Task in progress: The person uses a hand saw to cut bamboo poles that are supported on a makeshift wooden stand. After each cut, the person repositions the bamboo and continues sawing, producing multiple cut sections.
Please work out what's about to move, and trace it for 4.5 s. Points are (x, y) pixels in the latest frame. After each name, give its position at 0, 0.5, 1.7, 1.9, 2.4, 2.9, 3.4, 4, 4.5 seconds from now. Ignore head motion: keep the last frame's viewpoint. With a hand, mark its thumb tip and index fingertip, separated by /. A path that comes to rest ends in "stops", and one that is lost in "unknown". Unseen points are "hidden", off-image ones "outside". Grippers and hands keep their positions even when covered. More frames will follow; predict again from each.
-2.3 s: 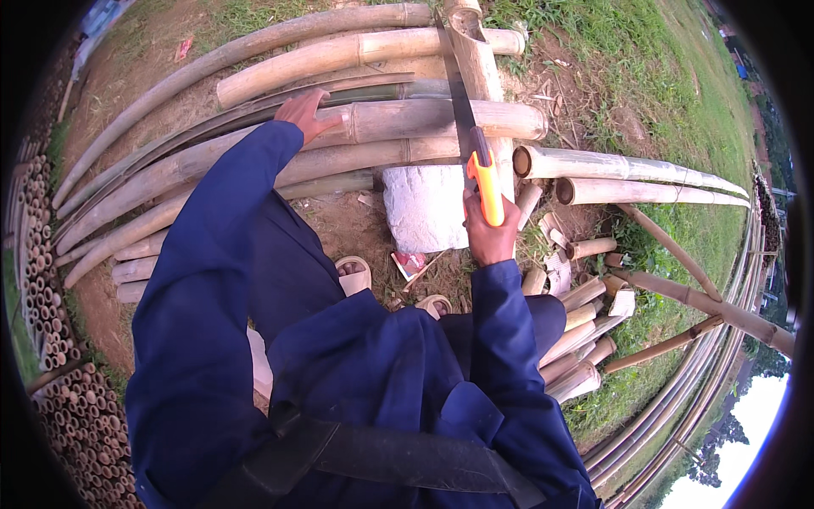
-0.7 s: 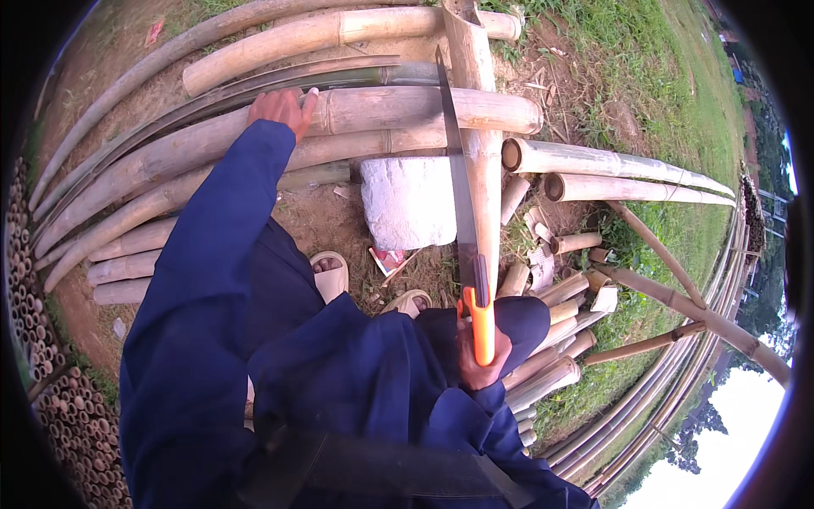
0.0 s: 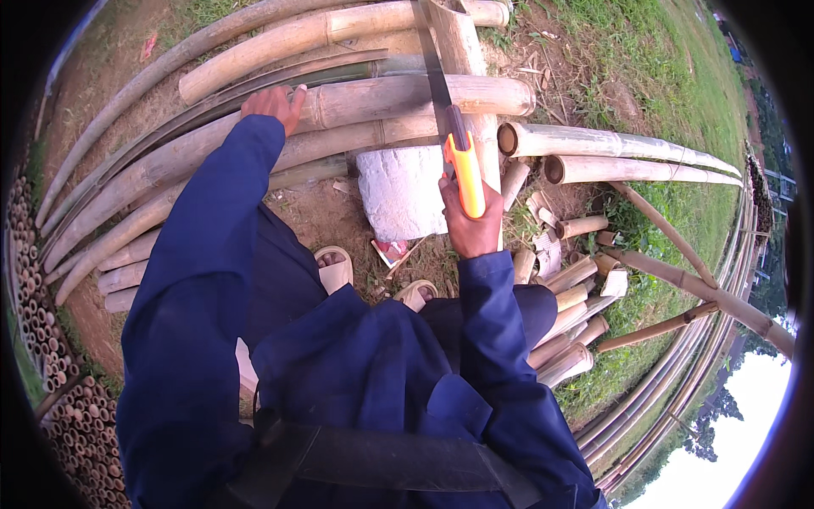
hand saw with orange handle: (450, 117) (450, 113) (450, 118) (450, 150) (450, 118) (448, 125) (447, 109) (451, 159) (451, 143)
right hand: (445, 197)/(447, 198) (444, 194)/(447, 198) (442, 183)/(446, 191) (446, 233)/(449, 229) (445, 194)/(447, 200) (443, 195)/(449, 202) (444, 184)/(446, 187) (446, 235)/(449, 228) (445, 223)/(448, 220)

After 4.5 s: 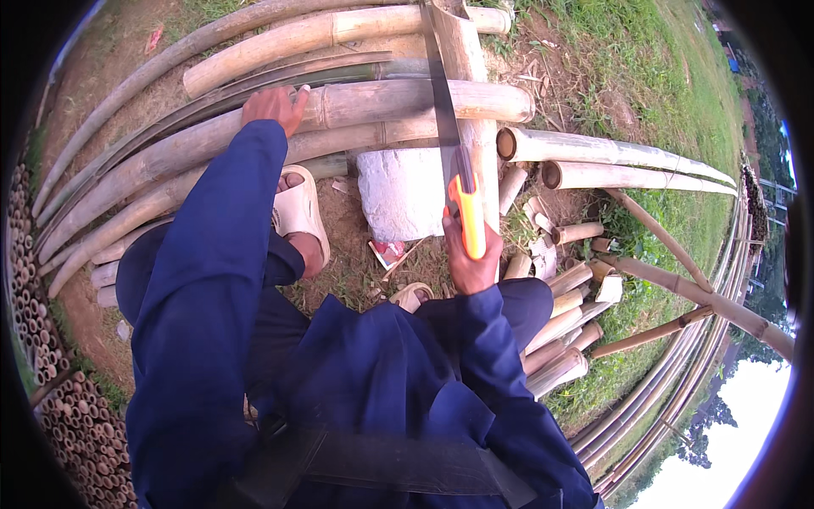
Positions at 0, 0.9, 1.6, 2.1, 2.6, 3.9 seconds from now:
hand saw with orange handle: (454, 148) (452, 117) (458, 195) (458, 206) (454, 189) (453, 119)
right hand: (446, 226)/(448, 224) (444, 188)/(446, 196) (452, 267)/(456, 255) (453, 277)/(457, 266) (450, 264)/(456, 255) (444, 199)/(449, 204)

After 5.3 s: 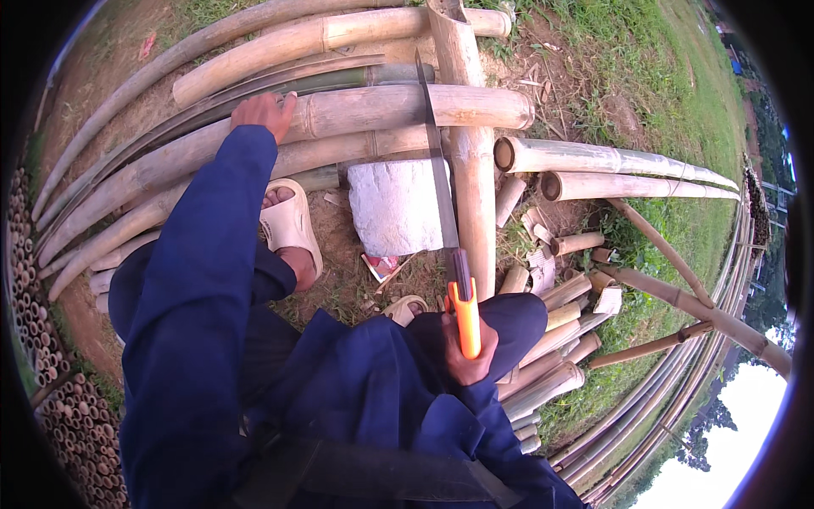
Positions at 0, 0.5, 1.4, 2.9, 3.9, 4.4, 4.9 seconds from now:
hand saw with orange handle: (450, 229) (445, 185) (440, 147) (535, 364) (555, 252) stops
long thick pale bamboo pole: (265, 125) (264, 141) (257, 146) (239, 145) (239, 145) (239, 145) (230, 147)
left hand: (293, 94)/(272, 104) (299, 115)/(276, 118) (339, 127)/(312, 84) (262, 65)/(271, 46) (233, 174)/(229, 165) (249, 178)/(227, 149) (251, 185)/(239, 158)
right hand: (445, 303)/(450, 293) (432, 261)/(439, 247) (430, 228)/(439, 234) (519, 388)/(524, 388) (523, 193)/(532, 184) (450, 195)/(473, 202) (535, 109)/(527, 125)

